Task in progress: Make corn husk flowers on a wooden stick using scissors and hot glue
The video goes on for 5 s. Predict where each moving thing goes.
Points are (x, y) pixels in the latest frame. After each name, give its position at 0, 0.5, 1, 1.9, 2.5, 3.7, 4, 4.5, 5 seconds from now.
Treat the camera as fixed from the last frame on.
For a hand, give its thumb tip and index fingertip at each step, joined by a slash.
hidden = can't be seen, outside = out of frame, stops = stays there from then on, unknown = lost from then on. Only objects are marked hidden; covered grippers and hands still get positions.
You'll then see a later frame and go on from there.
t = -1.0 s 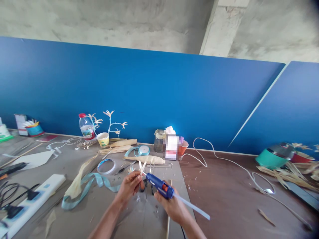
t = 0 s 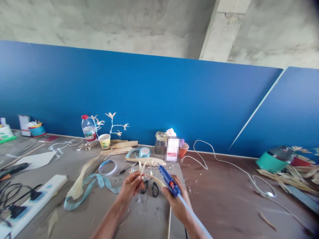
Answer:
blue hot glue gun: (169, 181) (189, 183) (188, 189) (190, 191) stops
small corn husk flower: (142, 169) (142, 169) (143, 170) (149, 174) (151, 173) (150, 170) (150, 169) (147, 170) (150, 171)
left hand: (142, 176)/(145, 176) (142, 177)/(145, 177) (141, 177)/(145, 178) (148, 182)/(147, 188) (149, 184)/(148, 189) (149, 182)/(151, 183) (149, 181)/(150, 183) (147, 179)/(148, 181) (149, 181)/(149, 184)
right hand: (165, 188)/(165, 178) (193, 194)/(192, 183) (190, 192)/(189, 184) (147, 180)/(147, 184) (149, 178)/(147, 184) (149, 184)/(145, 176) (149, 186)/(148, 173) (159, 179)/(160, 177) (163, 171)/(165, 187)

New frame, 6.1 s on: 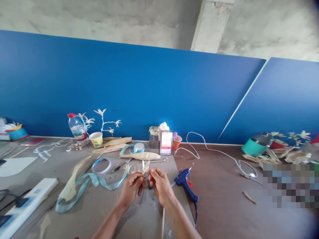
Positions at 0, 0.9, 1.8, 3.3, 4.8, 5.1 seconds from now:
left hand: (144, 176)/(145, 180) (148, 181)/(149, 185) (142, 176)/(143, 179) (146, 177)/(146, 183) (144, 177)/(145, 183) (139, 174)/(141, 178)
right hand: (150, 169)/(150, 175) (154, 166)/(155, 174) (147, 172)/(146, 172) (144, 174)/(147, 177) (146, 173)/(144, 178) (154, 168)/(152, 176)

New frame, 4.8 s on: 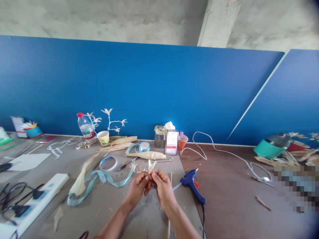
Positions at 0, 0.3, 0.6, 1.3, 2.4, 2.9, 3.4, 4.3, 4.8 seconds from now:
small corn husk flower: (152, 167) (146, 164) (125, 154) (114, 155) (116, 156) (117, 157) (126, 157) (129, 160) (131, 159)
corn husk strip: hidden (152, 172) (150, 171) (142, 173) (162, 172) hidden hidden hidden hidden
left hand: (150, 176)/(151, 182) (145, 172)/(147, 177) (129, 163)/(131, 164) (123, 161)/(124, 163) (122, 163)/(124, 165) (123, 163)/(127, 165) (130, 164)/(132, 165) (134, 165)/(137, 166) (137, 166)/(138, 167)
right hand: (152, 172)/(150, 177) (160, 168)/(157, 175) (165, 166)/(164, 177) (151, 177)/(147, 176) (139, 173)/(141, 173) (152, 159)/(153, 150) (151, 152)/(151, 154) (162, 149)/(163, 145) (151, 147)/(150, 147)

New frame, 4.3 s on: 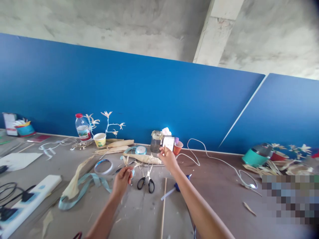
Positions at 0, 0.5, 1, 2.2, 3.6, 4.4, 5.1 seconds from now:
small corn husk flower: (126, 163) (128, 162) (117, 159) (117, 160) (140, 166) (140, 165) (133, 165)
corn husk strip: hidden hidden hidden hidden (154, 202) (155, 202) (164, 185)
left hand: (131, 168)/(133, 169) (133, 169)/(134, 170) (125, 165)/(126, 166) (124, 165)/(126, 166) (138, 177)/(137, 182) (134, 175)/(136, 172) (129, 173)/(130, 169)
right hand: (159, 153)/(159, 150) (148, 151)/(146, 151) (134, 161)/(131, 160) (125, 145)/(125, 142) (149, 172)/(148, 179) (150, 175)/(150, 173) (180, 167)/(181, 168)

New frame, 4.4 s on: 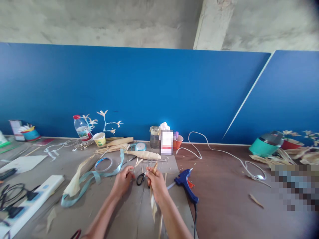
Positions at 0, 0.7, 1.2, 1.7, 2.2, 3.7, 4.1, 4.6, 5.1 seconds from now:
small corn husk flower: (138, 162) (130, 162) stops
corn husk strip: (153, 198) (162, 180) (162, 182) (152, 203) (148, 203) (143, 173) (148, 171) (151, 171) (121, 162)
left hand: (132, 172)/(134, 169) (128, 170)/(129, 166) (129, 172)/(131, 172) (129, 167)/(132, 166) (136, 171)/(136, 173) (148, 181)/(146, 186) (148, 184)/(146, 189) (148, 183)/(146, 187) (135, 169)/(134, 173)
right hand: (147, 171)/(147, 169) (178, 161)/(179, 163) (171, 162)/(173, 161) (144, 171)/(144, 171) (133, 188)/(134, 190) (150, 167)/(150, 172) (147, 170)/(148, 175) (153, 165)/(155, 170) (147, 171)/(147, 165)

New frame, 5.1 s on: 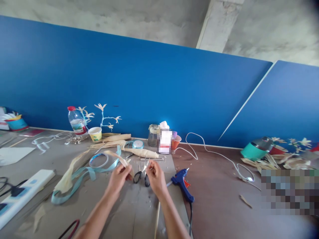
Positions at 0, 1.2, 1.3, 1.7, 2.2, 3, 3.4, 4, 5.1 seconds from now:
corn husk strip: (119, 159) (123, 171) (122, 170) (112, 168) (104, 166) (107, 165) (106, 165) (110, 164) (147, 161)
black-handled scissors: (143, 175) (146, 171) (146, 175) (149, 170) (134, 184) (131, 185) (131, 184) (143, 177) (154, 174)
left hand: (133, 167)/(131, 171) (138, 172)/(137, 174) (138, 172)/(137, 174) (129, 165)/(128, 166) (121, 161)/(120, 165) (125, 163)/(125, 168) (123, 162)/(124, 167) (129, 164)/(130, 166) (143, 177)/(139, 182)
right hand: (145, 169)/(146, 163) (147, 176)/(147, 169) (146, 175)/(145, 170) (146, 169)/(146, 165) (133, 184)/(132, 179) (131, 186)/(129, 180) (131, 185)/(129, 181) (137, 174)/(138, 168) (143, 170)/(147, 166)

